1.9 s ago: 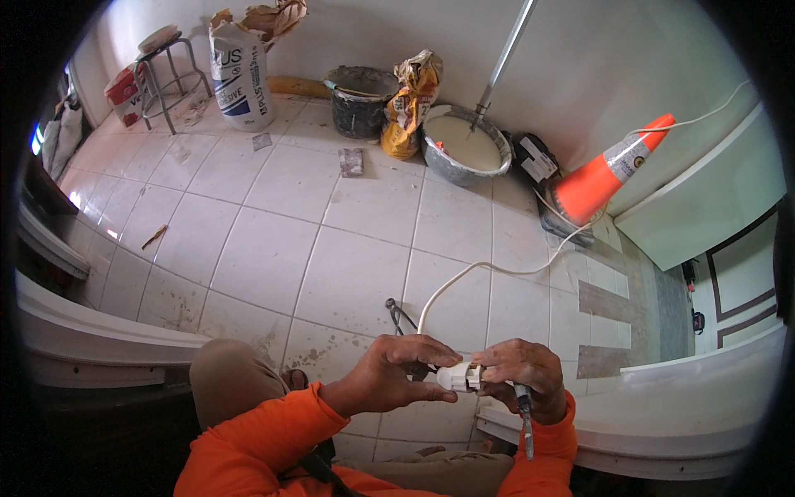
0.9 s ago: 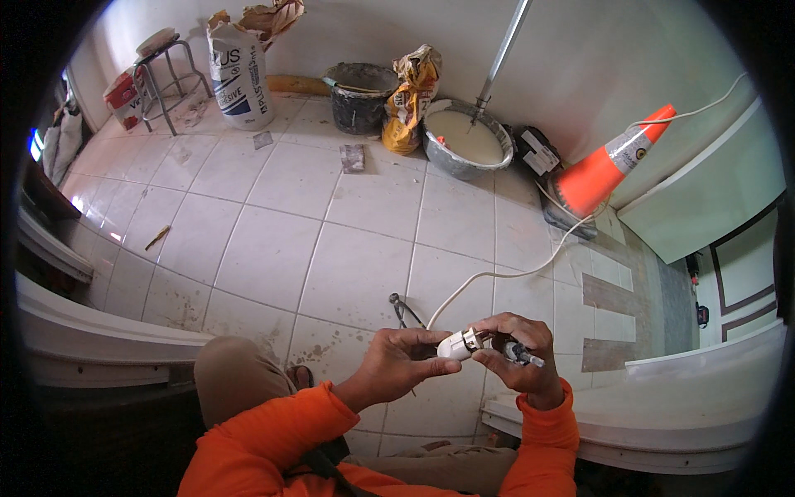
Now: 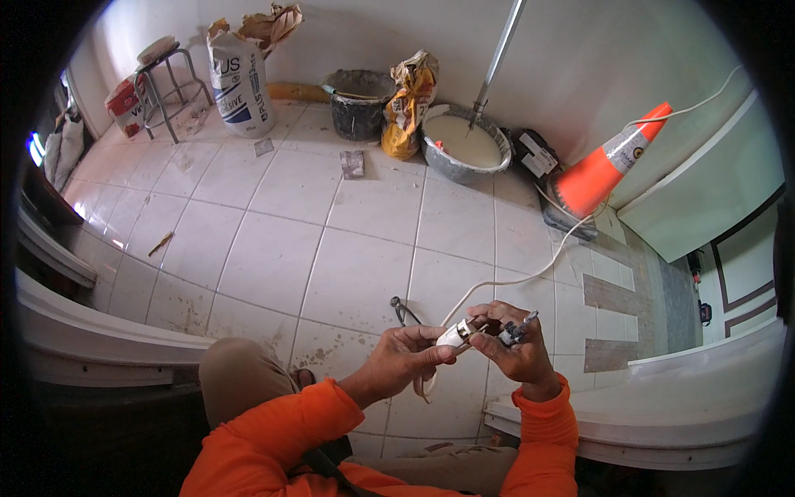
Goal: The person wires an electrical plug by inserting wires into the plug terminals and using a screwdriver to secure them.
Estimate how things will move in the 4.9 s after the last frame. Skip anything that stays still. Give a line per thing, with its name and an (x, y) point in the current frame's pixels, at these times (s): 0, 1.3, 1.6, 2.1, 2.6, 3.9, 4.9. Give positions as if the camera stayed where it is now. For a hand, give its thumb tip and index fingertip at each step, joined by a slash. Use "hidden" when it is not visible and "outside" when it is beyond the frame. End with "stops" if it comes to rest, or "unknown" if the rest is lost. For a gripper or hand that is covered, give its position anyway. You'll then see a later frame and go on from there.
white electrical plug with cable: (458, 335) (458, 339) (458, 343) (459, 347) (457, 352) (453, 361) (459, 365)
screwdriver: (517, 331) (516, 344) (524, 351) (527, 353) (520, 382) (517, 378) (534, 386)
left hand: (450, 351)/(452, 343) (455, 358)/(446, 337) (455, 361)/(447, 335) (454, 366)/(450, 340) (451, 371)/(458, 339) (445, 382)/(466, 352) (437, 374)/(463, 362)
right hand: (471, 339)/(471, 314) (470, 350)/(475, 326) (472, 354)/(477, 333) (474, 363)/(479, 341) (471, 373)/(470, 351) (476, 374)/(476, 347) (486, 382)/(484, 354)

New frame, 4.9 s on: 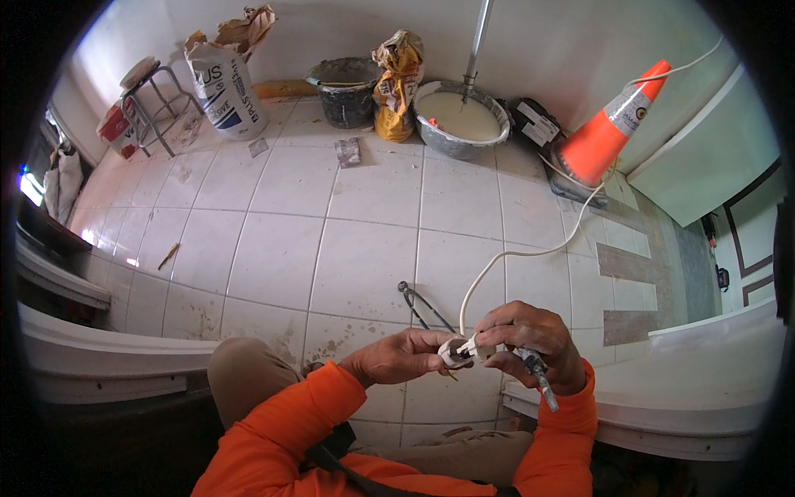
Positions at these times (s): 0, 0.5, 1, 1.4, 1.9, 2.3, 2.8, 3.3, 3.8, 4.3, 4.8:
white electrical plug with cable: (460, 352) (461, 346) (461, 338) (462, 340) (462, 344) (465, 338) (466, 328) (465, 335) (466, 340) stops
screwdriver: (538, 373) (528, 360) (531, 357) (529, 363) (532, 370) (534, 357) (533, 341) (530, 359) (538, 374) (541, 366) (538, 366)
left hand: (439, 362)/(467, 348) (439, 334)/(468, 333) (447, 355)/(467, 326) (448, 355)/(468, 329) (451, 358)/(468, 323) (452, 355)/(470, 320) (455, 345)/(471, 311) (457, 357)/(471, 317) (457, 365)/(474, 327) stops
right hand: (487, 370)/(481, 340) (481, 362)/(478, 331) (478, 357)/(481, 329) (477, 362)/(478, 334) (479, 365)/(478, 340) (480, 359)/(482, 331) (477, 341)/(485, 315) (478, 345)/(485, 323) (481, 355)/(492, 334) stops

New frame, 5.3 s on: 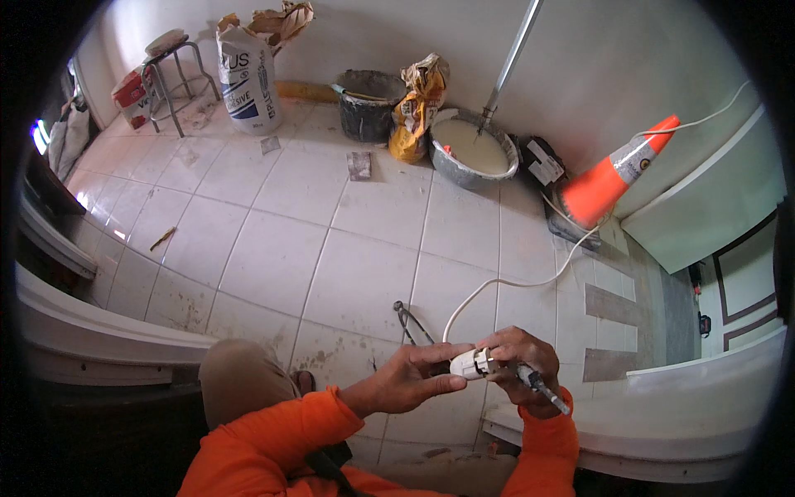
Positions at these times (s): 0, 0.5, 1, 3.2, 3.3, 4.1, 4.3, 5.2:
white electrical plug with cable: (472, 364) (471, 366) (470, 366) (356, 225) (353, 218) (381, 212) (372, 207) (392, 209)
screwdriver: (538, 384) (540, 377) (539, 375) (464, 336) (451, 346) hidden hidden (491, 294)
left hand: (462, 383)/(476, 346) (461, 386)/(475, 351) (463, 385)/(472, 350) (342, 200)/(368, 201) (341, 191)/(367, 192) (347, 221)/(392, 184) (345, 223)/(369, 182) (389, 198)/(392, 188)
right hand: (481, 379)/(492, 353) (486, 386)/(494, 357) (487, 388)/(491, 362) (448, 333)/(458, 339) (437, 343)/(448, 346) (349, 348)/(345, 345) (344, 351)/(339, 349) (457, 293)/(453, 290)

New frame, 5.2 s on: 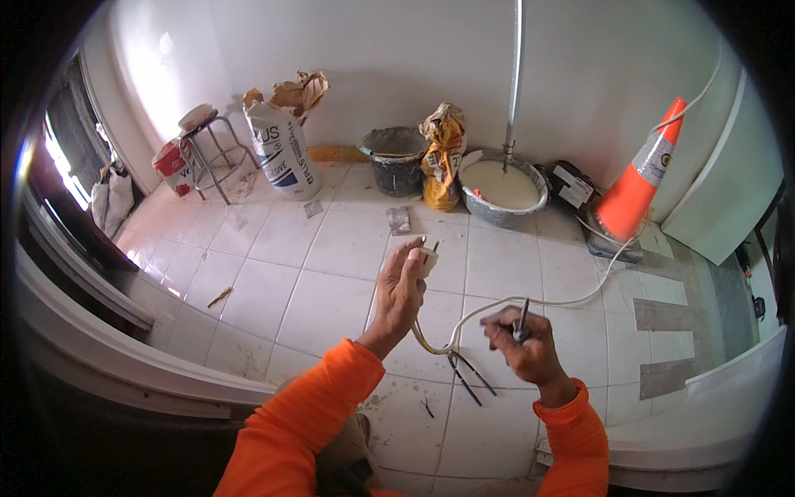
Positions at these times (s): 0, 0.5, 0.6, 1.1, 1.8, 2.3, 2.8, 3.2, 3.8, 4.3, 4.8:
white electrical plug with cable: (424, 261) (421, 308) (419, 308) (447, 307) (512, 314) (400, 290) (422, 295) (508, 319) (517, 326) (522, 329) (524, 331)
screwdriver: (520, 327) (507, 325) (502, 328) (514, 325) (596, 321) (554, 327) (566, 362) (556, 344) (549, 346) (547, 352) (539, 354)
left hand: (418, 252)/(423, 242) (410, 291)/(424, 298) (414, 290)/(425, 294) (431, 293)/(456, 287) (510, 318)/(520, 318) (414, 271)/(415, 290) (383, 280)/(435, 244) (483, 298)/(536, 280) (498, 308)/(541, 304) (512, 313)/(548, 296) (521, 313)/(553, 293)
right hand: (488, 330)/(485, 328) (486, 332)/(484, 329) (481, 332)/(478, 327) (488, 330)/(484, 324) (572, 306)/(567, 301) (529, 327)/(526, 326) (527, 356)/(525, 357) (534, 338)/(536, 332) (531, 339)/(537, 331) (532, 345)/(534, 333) (541, 348)/(536, 336)

